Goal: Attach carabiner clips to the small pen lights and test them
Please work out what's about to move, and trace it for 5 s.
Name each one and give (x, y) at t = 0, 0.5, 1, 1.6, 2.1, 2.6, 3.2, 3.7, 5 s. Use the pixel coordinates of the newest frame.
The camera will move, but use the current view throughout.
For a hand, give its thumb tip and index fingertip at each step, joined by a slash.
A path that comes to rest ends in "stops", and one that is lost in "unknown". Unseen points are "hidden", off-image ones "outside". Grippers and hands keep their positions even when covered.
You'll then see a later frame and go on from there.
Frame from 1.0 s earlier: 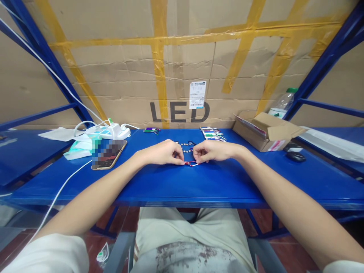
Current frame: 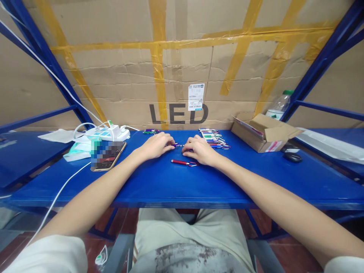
blue pen light body: (175, 146) (175, 144) (174, 144) (175, 143) (183, 146) (182, 144) (182, 143) (181, 141) (176, 139)
left hand: (174, 147)/(174, 146) (175, 146)/(174, 145) (174, 146)/(173, 145) (175, 145)/(175, 144) (188, 150)/(186, 148) (187, 147)/(185, 145) (186, 147)/(185, 145) (181, 143)/(183, 140) (177, 143)/(177, 141)
right hand: (183, 153)/(183, 154) (184, 154)/(184, 155) (185, 154)/(182, 150) (187, 152)/(184, 149) (188, 142)/(189, 130) (188, 142)/(188, 129) (187, 142)/(187, 127) (189, 149)/(187, 149) (188, 154)/(186, 151)

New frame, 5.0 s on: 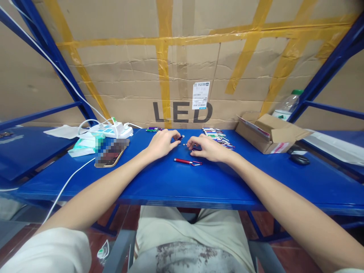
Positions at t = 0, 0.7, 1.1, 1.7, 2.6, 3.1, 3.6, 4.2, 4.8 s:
left hand: (180, 142)/(181, 140) (181, 143)/(181, 141) (186, 144)/(186, 141) (186, 144)/(186, 142) (184, 141)/(186, 138) (185, 141)/(186, 134) (186, 142)/(184, 135) (183, 143)/(186, 141) (183, 144)/(187, 141)
right hand: (191, 153)/(189, 150) (193, 152)/(190, 149) (194, 139)/(196, 137) (191, 139)/(193, 137) (196, 150)/(195, 151) (196, 151)/(195, 153) (196, 152)/(196, 153) stops

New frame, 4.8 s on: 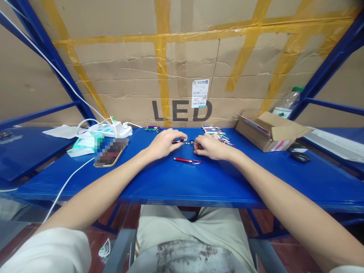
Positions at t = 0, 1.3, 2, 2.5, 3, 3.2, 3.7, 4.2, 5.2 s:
right hand: (196, 151)/(198, 151) (197, 150)/(193, 150) (197, 150)/(191, 146) (191, 141)/(187, 131) (190, 142)/(186, 132) (189, 142)/(185, 133) (196, 139)/(194, 137) (200, 150)/(200, 152) (191, 140)/(193, 141)

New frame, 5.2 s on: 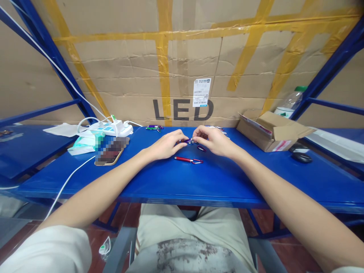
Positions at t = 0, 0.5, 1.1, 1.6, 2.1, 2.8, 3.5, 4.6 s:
left hand: (187, 143)/(190, 143) (188, 142)/(190, 140) (188, 142)/(188, 141) (188, 141)/(186, 142) (186, 137)/(183, 142) (187, 140)/(185, 139) stops
right hand: (193, 139)/(194, 140) (193, 138)/(195, 140) (191, 139)/(195, 143) (190, 142)/(197, 143) (190, 139)/(195, 141) (190, 137)/(192, 141) (189, 136)/(194, 138) (200, 146)/(202, 145)

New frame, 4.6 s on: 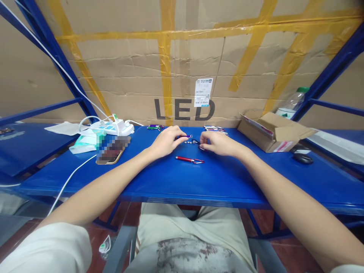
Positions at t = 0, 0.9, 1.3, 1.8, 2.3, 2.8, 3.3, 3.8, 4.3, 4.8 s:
blue pen light body: (185, 136) (187, 139) (187, 139) (186, 137) (188, 136) (190, 138) (188, 135) (188, 133) (186, 147) (186, 154)
blue carabiner clip with end cap: (202, 147) (196, 142) (194, 140) (194, 138) (195, 137) (196, 133) (195, 132) (196, 132) (198, 148) (197, 156)
left hand: (188, 138)/(188, 137) (194, 137)/(192, 141) (193, 135)/(192, 140) (193, 133)/(192, 138) (193, 135)/(194, 138) (193, 139)/(192, 139) (192, 137)/(191, 136) (189, 133)/(190, 134) (189, 148)/(189, 148) (192, 155)/(188, 155)
right hand: (201, 145)/(203, 145) (199, 145)/(199, 145) (193, 143)/(194, 140) (194, 141)/(193, 141) (195, 140)/(193, 139) (197, 134)/(194, 136) (196, 133)/(191, 134) (197, 134)/(193, 134) (199, 150)/(197, 151) (199, 157)/(199, 159)

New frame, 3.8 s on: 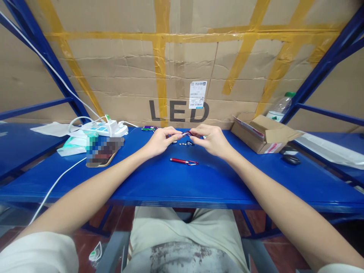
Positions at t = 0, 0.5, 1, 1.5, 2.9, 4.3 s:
blue pen light body: (182, 135) (181, 149) (181, 156) stops
blue carabiner clip with end cap: (191, 134) (192, 150) (191, 158) stops
black pen light body: hidden hidden hidden (173, 142) (174, 137) (183, 142)
left hand: (184, 136)/(184, 136) (183, 150)/(183, 150) (186, 157)/(183, 158) (175, 141)/(175, 142) (175, 139)/(176, 138) (184, 145)/(184, 143)
right hand: (191, 136)/(187, 137) (194, 152)/(192, 153) (194, 159)/(194, 161) (192, 143)/(189, 144) (190, 150)/(189, 151) (187, 140)/(187, 129)

